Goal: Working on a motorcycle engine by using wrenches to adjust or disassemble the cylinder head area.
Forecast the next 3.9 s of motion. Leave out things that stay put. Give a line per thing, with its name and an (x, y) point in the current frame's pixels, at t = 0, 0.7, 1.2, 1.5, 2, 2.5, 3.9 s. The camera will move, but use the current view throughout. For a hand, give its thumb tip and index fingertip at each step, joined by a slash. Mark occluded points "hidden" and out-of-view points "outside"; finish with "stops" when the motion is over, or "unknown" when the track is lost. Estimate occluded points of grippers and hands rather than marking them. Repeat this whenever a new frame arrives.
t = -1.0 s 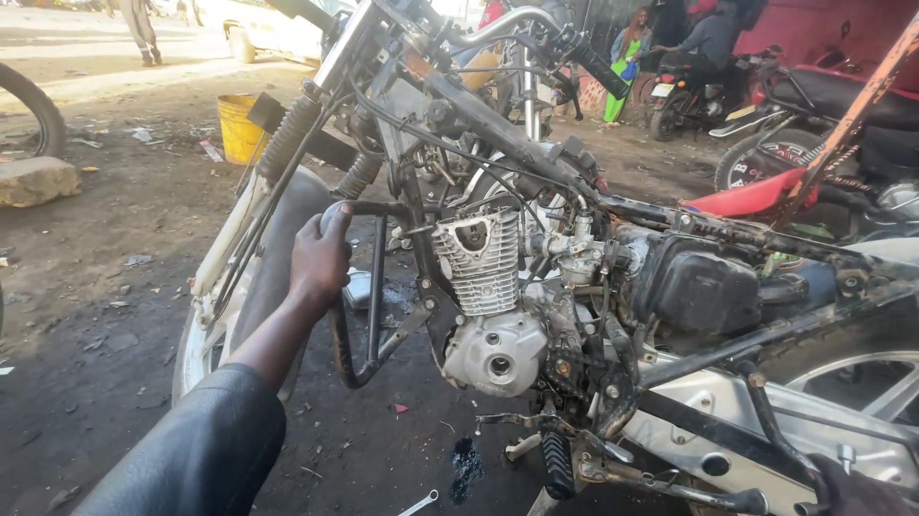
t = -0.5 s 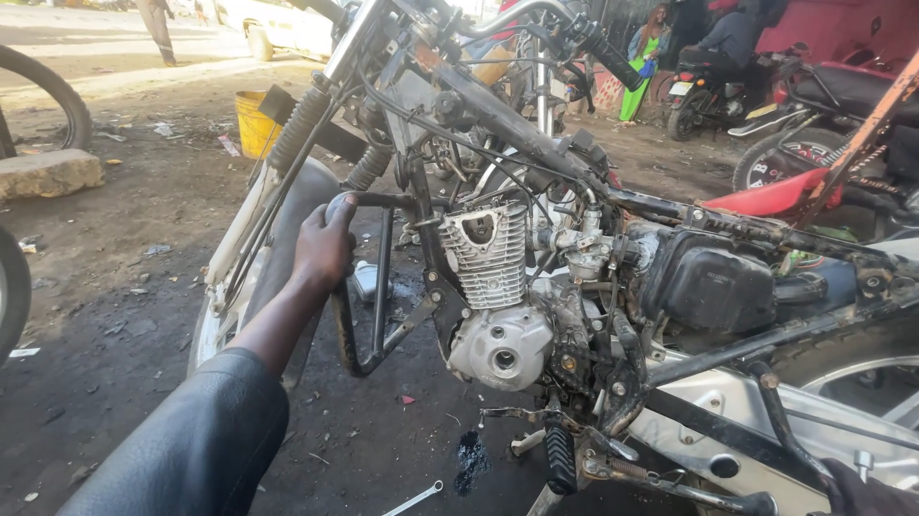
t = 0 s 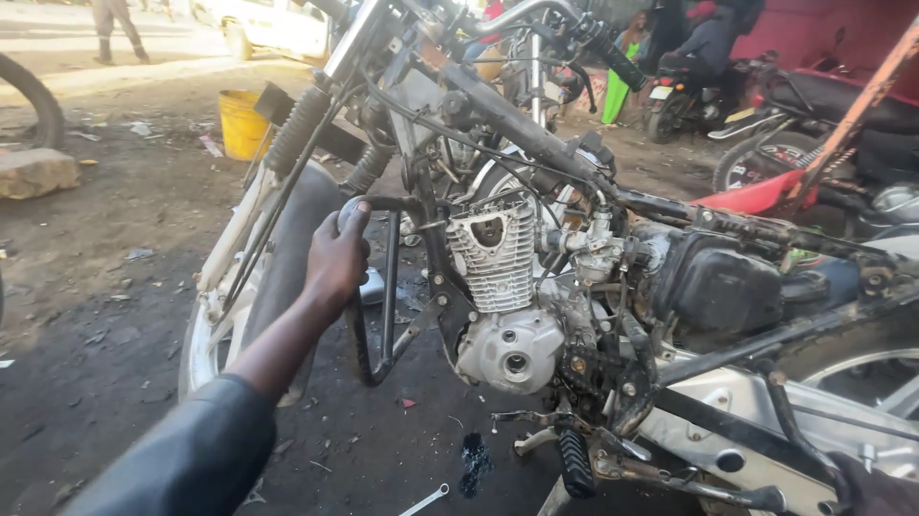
metal socket wrench: (867, 457) (854, 459) (679, 370) (546, 298) (487, 229) hidden hidden
left hand: (366, 204)/(373, 221) (375, 208)/(376, 205) (383, 207)/(368, 207) (380, 197)/(376, 203) (392, 198)/(388, 199) (380, 204)/(359, 222) (371, 206)/(359, 222)
right hand: (822, 493)/(828, 454) (829, 478)/(830, 450) (662, 387)/(677, 364) (546, 313)/(550, 318) (493, 240)/(499, 243) (497, 230)/(489, 252) (500, 245)/(485, 259)

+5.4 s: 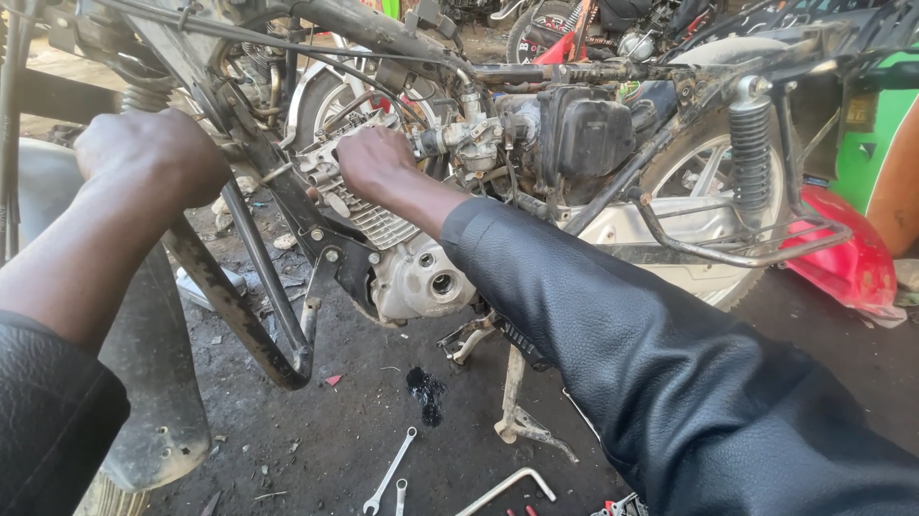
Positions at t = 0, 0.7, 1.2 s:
left hand: (188, 161)/(172, 193) (185, 157)/(168, 197) (192, 143)/(187, 160)
right hand: (376, 158)/(367, 184) (377, 160)/(367, 183) (354, 157)/(365, 168)

